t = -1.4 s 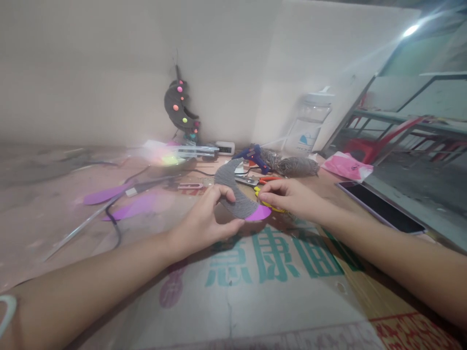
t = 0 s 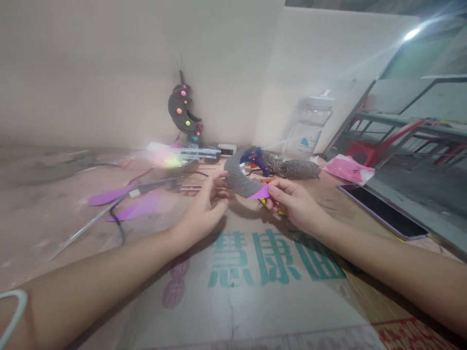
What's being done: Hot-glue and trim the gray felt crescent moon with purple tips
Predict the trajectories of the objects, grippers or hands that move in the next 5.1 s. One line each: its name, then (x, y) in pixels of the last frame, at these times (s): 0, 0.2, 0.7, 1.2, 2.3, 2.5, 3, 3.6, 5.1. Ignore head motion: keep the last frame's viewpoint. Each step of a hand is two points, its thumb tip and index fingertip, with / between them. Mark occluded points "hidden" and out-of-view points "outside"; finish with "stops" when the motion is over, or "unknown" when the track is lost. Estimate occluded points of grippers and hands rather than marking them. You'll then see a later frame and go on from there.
gray crescent moon with purple tip: (237, 181) (244, 186) (240, 184) (238, 185) (237, 184) (239, 184) (224, 185) (227, 185) (232, 193)
left hand: (227, 199)/(227, 175) (230, 199)/(228, 193) (233, 204)/(234, 201) (227, 205)/(229, 205) (231, 199)/(234, 199) (231, 190)/(236, 189) (233, 189)/(229, 199) (236, 193)/(234, 200) (237, 194)/(235, 204)
right hand: (266, 188)/(270, 198) (266, 188)/(269, 197) (262, 192)/(265, 200) (261, 192)/(265, 201) (262, 193)/(265, 202) (262, 195)/(265, 204) (261, 195)/(265, 196) (258, 202)/(261, 202) (362, 205)/(367, 190)

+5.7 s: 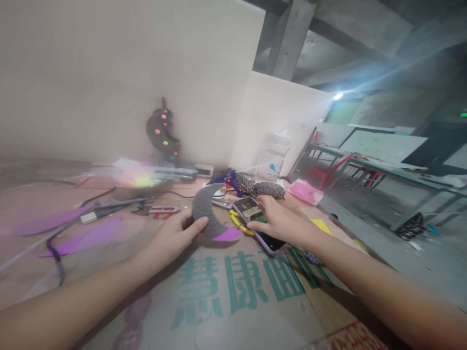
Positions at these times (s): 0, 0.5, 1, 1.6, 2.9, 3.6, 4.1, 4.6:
gray crescent moon with purple tip: (205, 214) (203, 213) (203, 216) (204, 216) (207, 216) (206, 217) (198, 207) (200, 209)
smartphone in lilac case: (258, 223) (259, 225) (260, 226) (258, 220) (312, 220) (320, 221) (329, 222) (329, 222)
left hand: (209, 219)/(208, 225) (208, 218)/(206, 224) (209, 222)/(205, 228) (211, 222)/(204, 229) (214, 222)/(211, 229) (210, 218)/(212, 222) (200, 208)/(203, 210) (208, 214)/(203, 225)
right hand: (251, 221)/(256, 203) (271, 208)/(270, 224) (264, 255)/(262, 207) (263, 243)/(260, 202) (315, 233)/(317, 204) unknown

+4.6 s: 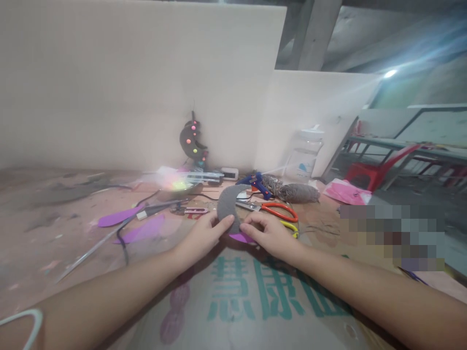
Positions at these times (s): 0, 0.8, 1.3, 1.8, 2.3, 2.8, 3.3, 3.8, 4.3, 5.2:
blue hot glue gun: (254, 182) (254, 182) (254, 182) (254, 182) (254, 182) (254, 182) (254, 182) (254, 182) (253, 181) (277, 186)
left hand: (237, 216)/(232, 227) (238, 219)/(234, 227) (235, 213)/(232, 223) (235, 214)/(232, 223) (231, 210)/(227, 222) (231, 212)/(225, 224) (232, 212)/(229, 219) (228, 206)/(223, 227) (228, 208)/(222, 225) (228, 208)/(222, 222)
right hand: (240, 226)/(245, 235) (242, 225)/(248, 236) (246, 220)/(243, 223) (245, 225)/(244, 228) (244, 221)/(243, 225) (247, 216)/(247, 224) (246, 222)/(248, 225) (237, 245)/(238, 234) (261, 189)/(263, 179) (266, 196)/(269, 209)

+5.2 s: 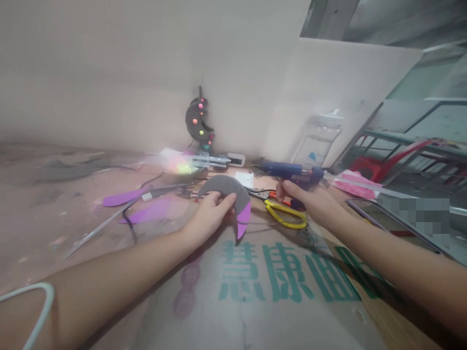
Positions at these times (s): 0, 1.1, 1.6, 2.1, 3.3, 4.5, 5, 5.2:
blue hot glue gun: (292, 173) (281, 221) (281, 221) (281, 221) (286, 211) (288, 208) stops
right hand: (280, 183)/(281, 196) (267, 227)/(276, 226) (268, 227)/(278, 229) (268, 227)/(277, 226) (274, 215)/(274, 212) (273, 213)/(272, 206) (273, 213)/(275, 206) (273, 210)/(275, 201)

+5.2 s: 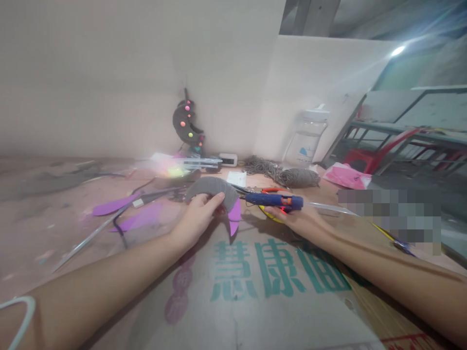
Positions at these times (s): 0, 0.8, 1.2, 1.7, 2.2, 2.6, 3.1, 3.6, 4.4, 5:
gray crescent moon with purple tip: (221, 190) (220, 189) (220, 189) (223, 190) (222, 189) (223, 189) (224, 190) (228, 194) (232, 198) (238, 198)
blue hot glue gun: (276, 201) (277, 201) (278, 186) (253, 160) (247, 168) stops
left hand: (226, 193)/(223, 209) (225, 191)/(221, 208) (225, 191)/(219, 207) (225, 193)/(221, 208) (228, 193)/(222, 208) (227, 194)/(221, 208) (227, 194)/(221, 208) (233, 200)/(225, 217) (238, 206)/(231, 217) (243, 213)/(229, 221)
right hand: (263, 207)/(266, 198) (267, 204)/(269, 201) (273, 191)/(274, 204) (248, 169)/(250, 169) (248, 175)/(251, 171) (260, 177)/(262, 173) (244, 235)/(245, 223) (251, 213)/(252, 218) (250, 213)/(249, 218) (249, 209)/(257, 220)

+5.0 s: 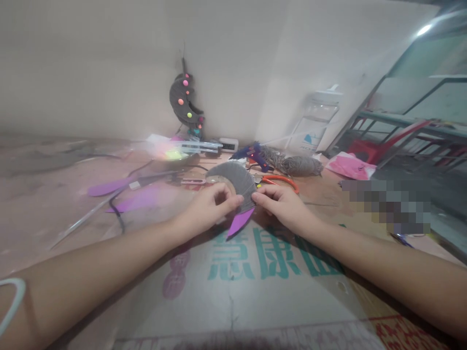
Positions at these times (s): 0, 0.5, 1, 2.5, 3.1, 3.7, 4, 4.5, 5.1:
left hand: (243, 198)/(228, 206) (244, 212)/(251, 195) (238, 208)/(244, 192) (242, 210)/(246, 199) (241, 207)/(243, 196) (245, 213)/(244, 197) (240, 211)/(243, 198) (233, 204)/(244, 192) (240, 205)/(244, 188)
right hand: (250, 195)/(257, 207) (252, 192)/(259, 203) (248, 209)/(249, 205) (253, 193)/(262, 208) (257, 186)/(266, 201) (252, 195)/(261, 209) (250, 200)/(255, 213) (250, 198)/(255, 206) (247, 204)/(252, 207)

